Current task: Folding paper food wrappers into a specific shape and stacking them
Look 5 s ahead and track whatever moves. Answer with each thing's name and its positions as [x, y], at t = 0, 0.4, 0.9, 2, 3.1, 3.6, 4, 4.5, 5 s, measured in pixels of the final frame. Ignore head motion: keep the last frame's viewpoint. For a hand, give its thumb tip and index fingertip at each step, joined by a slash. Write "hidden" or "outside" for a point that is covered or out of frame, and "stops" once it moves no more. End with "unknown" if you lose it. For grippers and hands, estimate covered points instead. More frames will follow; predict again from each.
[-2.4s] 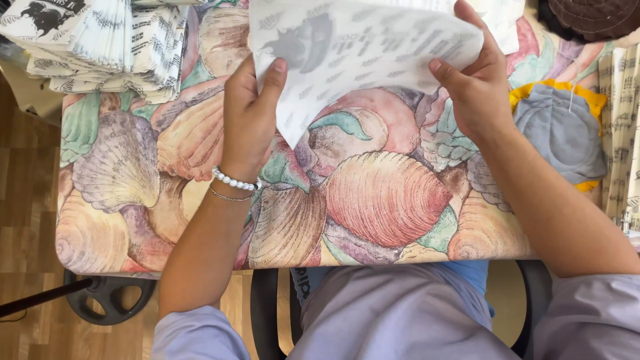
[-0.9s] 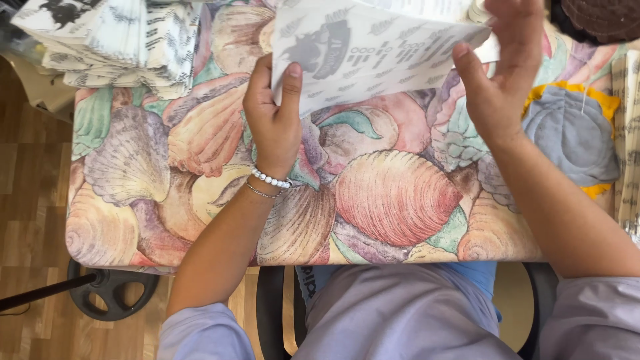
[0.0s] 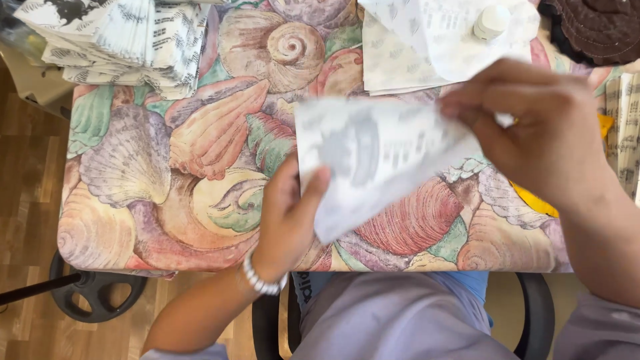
white printed paper wrapper: [375, 160] [396, 211] [400, 197] [399, 201] [391, 198] [395, 195] [389, 201] [390, 201] [392, 193]
left hand: [324, 167]/[322, 142] [342, 159]/[341, 152] [333, 157]/[334, 162] [315, 163]/[321, 157] [315, 161]/[320, 158] [317, 158]/[322, 151] [315, 158]/[323, 154] [317, 159]/[325, 153] [311, 161]/[307, 166]
right hand: [443, 101]/[439, 103] [392, 153]/[388, 147] [401, 147]/[395, 148] [418, 152]/[365, 145] [401, 159]/[359, 153] [364, 153]/[344, 152] [368, 151]/[343, 150] stops

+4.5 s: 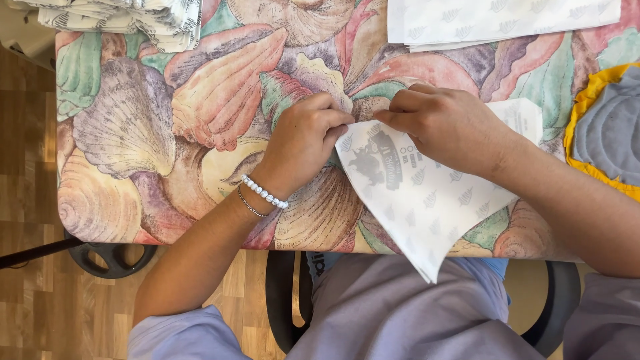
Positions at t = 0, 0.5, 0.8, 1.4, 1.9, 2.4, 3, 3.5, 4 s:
left hand: [346, 127]/[355, 120] [338, 130]/[334, 136] [332, 126]/[326, 139] [354, 152]/[375, 120] [359, 155]/[374, 126] [361, 158]/[372, 127] [368, 151]/[380, 124] [367, 136]/[375, 128] [368, 146]/[389, 117]
right hand: [410, 118]/[375, 116] [408, 124]/[370, 116] [402, 126]/[367, 124] [396, 132]/[399, 137] [412, 130]/[412, 136] [529, 114]/[475, 109] [525, 119]/[471, 112] [504, 119]/[473, 110] [531, 123]/[465, 113]

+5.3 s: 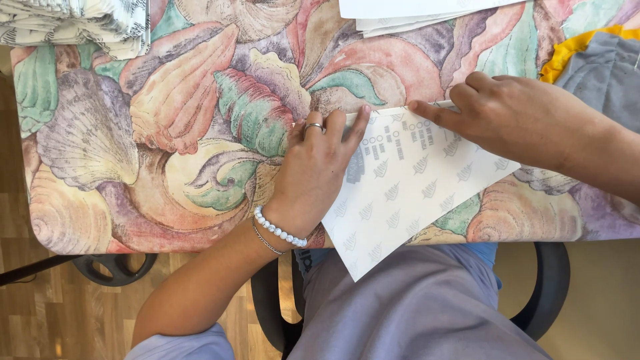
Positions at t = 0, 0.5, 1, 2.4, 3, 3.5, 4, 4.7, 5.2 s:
white printed paper wrapper: [405, 172] [405, 169] [406, 168] [406, 172] [455, 139] [453, 52] [456, 179] [388, 151] [434, 134]
left hand: [334, 145]/[367, 109] [331, 143]/[356, 105] [330, 146]/[362, 107] [335, 144]/[346, 116] [407, 131]/[399, 121] [361, 117]/[364, 101] [337, 177]/[328, 115] [302, 149]/[317, 134] [330, 184]/[340, 174]
right hand: [485, 105]/[413, 102] [478, 104]/[461, 98] [515, 104]/[509, 98] [487, 101]/[483, 103] [589, 61]/outside [453, 86]/[450, 80] [451, 139]/[444, 131] [380, 123]/[382, 89] [382, 207]/[380, 190]

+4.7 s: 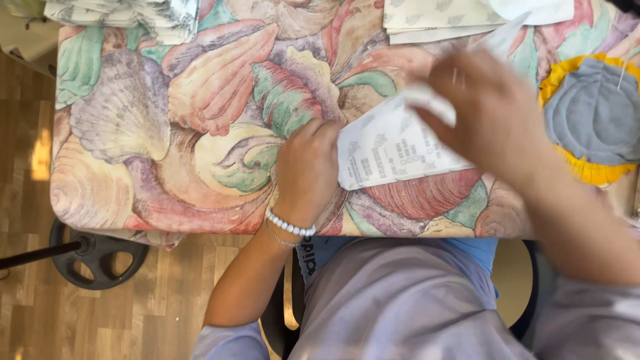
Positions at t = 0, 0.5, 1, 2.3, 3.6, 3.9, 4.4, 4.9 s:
white printed paper wrapper: [410, 140] [451, 128] [455, 131] [441, 129] [450, 134] [447, 133] [443, 137] [439, 135]
left hand: [329, 137]/[344, 125] [353, 169]/[363, 162] [362, 178]/[362, 171] [365, 188]/[375, 170] [347, 185]/[372, 162] [348, 185]/[370, 162] [351, 182]/[367, 165] [361, 184]/[369, 165]
right hand: [407, 112]/[412, 81] [401, 193]/[399, 178] [410, 180]/[401, 178] [417, 174]/[419, 169] [435, 173]/[429, 164] [451, 169]/[439, 162] [483, 166]/[470, 158] [449, 161]/[439, 147]

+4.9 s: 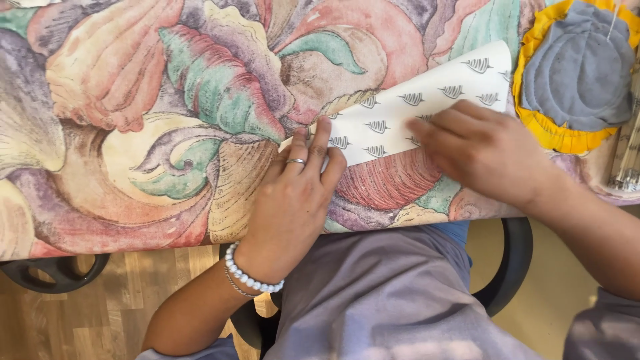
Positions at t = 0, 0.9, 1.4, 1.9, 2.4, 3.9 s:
white printed paper wrapper: [410, 112] [414, 113] [429, 108] [430, 102] [430, 104] [434, 106]
left hand: [321, 178]/[330, 154] [331, 182]/[373, 151] [366, 155]/[371, 154] [361, 157]/[382, 135] [367, 159]/[393, 110] [376, 157]/[400, 106]
right hand: [422, 143]/[411, 127] [446, 99]/[460, 110] [478, 138]/[468, 128] [488, 134]/[479, 125] [499, 129]/[485, 124] [496, 123]/[473, 120]

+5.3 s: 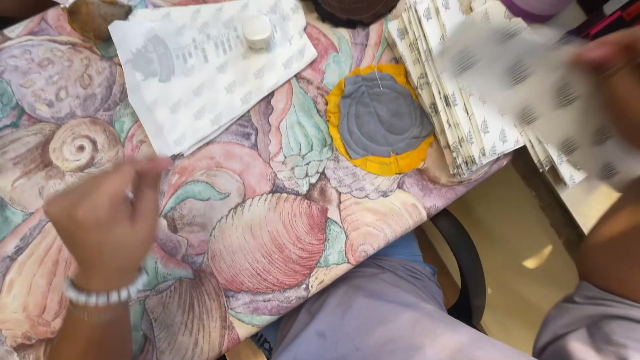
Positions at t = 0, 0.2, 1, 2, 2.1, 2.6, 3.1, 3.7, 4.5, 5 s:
white printed paper wrapper: [535, 95] [554, 68] [554, 68] hidden hidden hidden hidden hidden hidden hidden
white printed paper wrapper: [205, 65] [205, 65] [218, 47] [220, 54] [219, 55] [213, 56] [205, 69] [168, 159] [282, 234] [314, 228]
left hand: [177, 166]/[177, 167] [213, 147]/[186, 102] [168, 120]/[114, 102] [182, 140]/[178, 133] [174, 139]/[178, 141] [169, 120]/[164, 118] [166, 118]/[145, 98] [91, 232]/[92, 236] [187, 222]/[187, 232] [201, 205]/[206, 204]

